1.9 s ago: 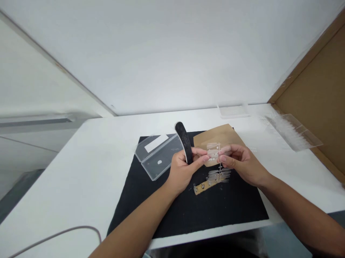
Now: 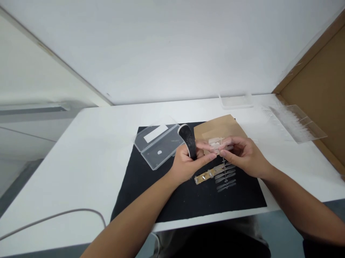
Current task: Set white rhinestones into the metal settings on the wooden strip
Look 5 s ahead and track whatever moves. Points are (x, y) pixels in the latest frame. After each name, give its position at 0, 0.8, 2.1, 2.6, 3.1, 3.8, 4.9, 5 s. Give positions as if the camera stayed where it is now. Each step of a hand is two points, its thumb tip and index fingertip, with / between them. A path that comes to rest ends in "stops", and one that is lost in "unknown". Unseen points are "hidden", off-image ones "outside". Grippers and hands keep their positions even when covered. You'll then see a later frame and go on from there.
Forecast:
curved black nail file: (189, 140) (185, 132) (184, 132) (186, 133) (189, 136) (193, 138) (200, 143) (201, 146)
sprue of clear plastic nail tips: (224, 167) (258, 117) (339, 109) (323, 121) hidden hidden hidden hidden
single clear artificial nail tip: hidden (209, 142) (207, 141) (208, 141) (211, 142) (214, 144) (214, 147) (214, 150)
left hand: (216, 154)/(215, 150) (207, 143)/(205, 141) (205, 142)/(202, 141) (207, 143)/(203, 142) (210, 145)/(206, 146) (215, 148)/(212, 149) (211, 149)/(214, 145) (212, 152)/(216, 147)
right hand: (220, 153)/(220, 150) (269, 109)/(265, 113) outside (327, 124)/outside unknown

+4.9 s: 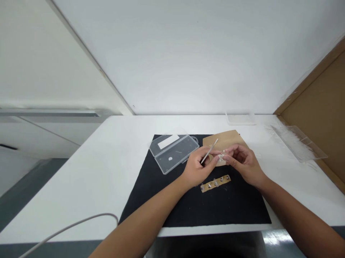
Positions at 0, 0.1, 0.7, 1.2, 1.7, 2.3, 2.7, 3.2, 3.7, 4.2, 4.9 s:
curved black nail file: (209, 151) (210, 154) (221, 165) (216, 155) (211, 151) (212, 142) (214, 144) (224, 148) (222, 149) stops
single clear artificial nail tip: (222, 156) (222, 158) hidden hidden (221, 155) (226, 152) (227, 150) (229, 148) (228, 147) (225, 149) (228, 144)
left hand: (219, 157)/(221, 154) (220, 160)/(223, 156) (221, 163)/(225, 159) (218, 156)/(219, 158) (220, 155)/(219, 157) (213, 153)/(207, 145) (214, 149)/(214, 155) (218, 156)/(220, 162) (219, 157)/(220, 163) (218, 159)/(221, 159) (219, 158)/(222, 158)
right hand: (224, 159)/(226, 156) (224, 160)/(228, 159) (227, 156)/(226, 162) (221, 158)/(223, 154) (221, 159)/(221, 157) (228, 151)/(228, 152) (229, 150)/(229, 152) (231, 149)/(231, 152) (231, 148)/(231, 151) (228, 149)/(230, 154) (230, 144)/(231, 149)

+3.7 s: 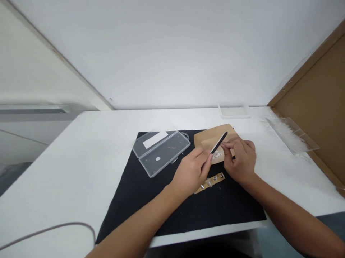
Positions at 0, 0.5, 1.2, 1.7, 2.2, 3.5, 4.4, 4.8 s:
curved black nail file: (215, 148) (214, 149) (215, 149) (210, 148) (210, 143) (208, 145) (211, 144) (212, 144)
single clear artificial nail tip: (222, 145) (219, 147) (222, 141) (213, 148) (214, 142) (212, 140) (215, 142) (216, 142)
left hand: (212, 157)/(213, 163) (211, 158)/(214, 158) (211, 157)/(215, 156) (209, 155)/(211, 159) (208, 154)/(209, 156) (206, 152)/(208, 158) (207, 154)/(209, 155) (208, 153)/(210, 151)
right hand: (224, 145)/(224, 149) (221, 146)/(224, 152) (223, 141)/(224, 146) (217, 143)/(219, 151) (218, 141)/(221, 150) (215, 140)/(218, 148) (218, 140)/(221, 147) (219, 142)/(221, 148)

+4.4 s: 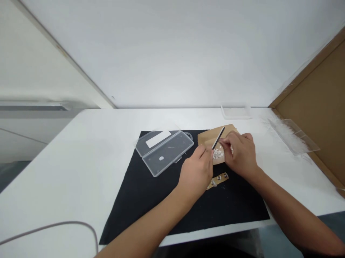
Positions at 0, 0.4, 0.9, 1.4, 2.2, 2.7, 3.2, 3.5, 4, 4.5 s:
single clear artificial nail tip: (220, 141) (221, 142) (227, 142) (226, 140) (224, 139) (226, 139) (220, 145) (220, 146) stops
left hand: (212, 153)/(213, 154) (213, 152)/(214, 150) (212, 150)/(210, 142) (217, 154)/(222, 154) (216, 154)/(219, 148) (216, 153)/(218, 148) (216, 154)/(220, 150) (215, 153)/(219, 154) (214, 153)/(218, 151) (214, 152)/(217, 155)

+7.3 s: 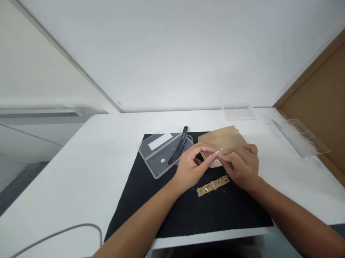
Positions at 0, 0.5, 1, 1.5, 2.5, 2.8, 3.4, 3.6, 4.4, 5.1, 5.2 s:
single clear artificial nail tip: (218, 154) (219, 157) (218, 160) (217, 157) (218, 182) (219, 182) hidden hidden hidden hidden hidden
left hand: (216, 154)/(216, 153) (218, 158)/(218, 154) (219, 160)/(218, 157) (220, 160)/(215, 157) (213, 179)/(213, 179) (217, 186)/(206, 188) (220, 185)/(224, 184) (219, 186)/(223, 184) (222, 183)/(218, 189) (224, 183)/(217, 188) (224, 182)/(218, 186)
right hand: (220, 154)/(225, 161) (220, 160)/(225, 167) (217, 161)/(225, 167) (215, 160)/(218, 155) (220, 192)/(227, 179) (218, 190)/(226, 178) (218, 189)/(225, 179) (218, 191)/(226, 178) (217, 188)/(227, 178) (219, 186)/(227, 178) (219, 186)/(227, 178)

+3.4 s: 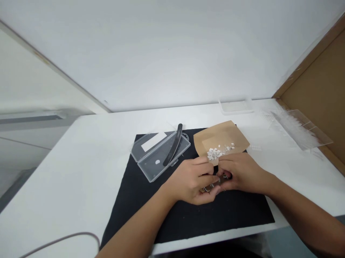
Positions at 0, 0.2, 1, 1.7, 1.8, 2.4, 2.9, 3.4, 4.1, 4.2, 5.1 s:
left hand: (218, 187)/(222, 185) (217, 187)/(222, 186) (221, 184)/(216, 190) (223, 184)/(215, 189) (223, 183)/(217, 187) (218, 171)/(214, 177) (204, 161)/(220, 157) (205, 161)/(207, 153) (202, 158)/(200, 148) (200, 158)/(198, 149) (188, 157)/(176, 152)
right hand: (216, 190)/(223, 178) (217, 191)/(224, 177) (216, 188)/(225, 177) (218, 186)/(226, 177) (218, 186)/(226, 177) (219, 187)/(229, 177) (247, 134)/(247, 134) (275, 129)/(272, 127) (305, 122)/(307, 121) (309, 124)/(311, 122) (298, 133)/(297, 129)

